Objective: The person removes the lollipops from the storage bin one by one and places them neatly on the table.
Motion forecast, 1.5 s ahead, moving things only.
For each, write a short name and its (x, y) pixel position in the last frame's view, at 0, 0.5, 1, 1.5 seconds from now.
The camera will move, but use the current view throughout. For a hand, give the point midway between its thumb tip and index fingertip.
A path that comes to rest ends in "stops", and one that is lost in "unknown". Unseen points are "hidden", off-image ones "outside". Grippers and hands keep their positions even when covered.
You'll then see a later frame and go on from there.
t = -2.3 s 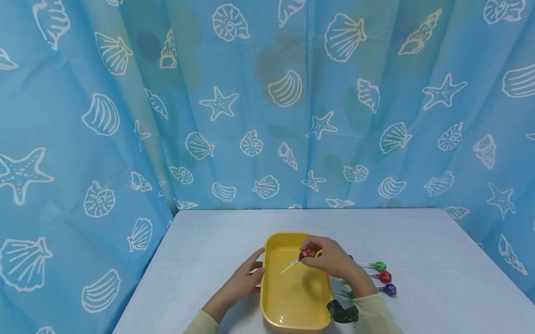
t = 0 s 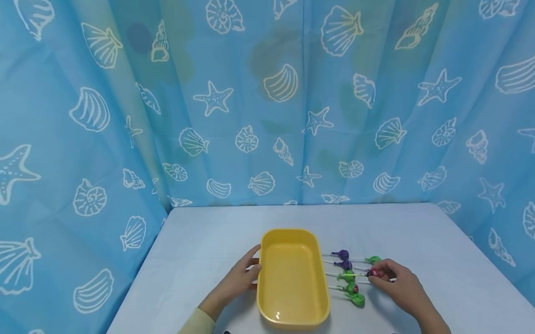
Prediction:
dark red lollipop with yellow stick: (371, 274) (387, 287) (388, 295) (388, 295)
right hand: (369, 268) (382, 281) (385, 290) (385, 291)

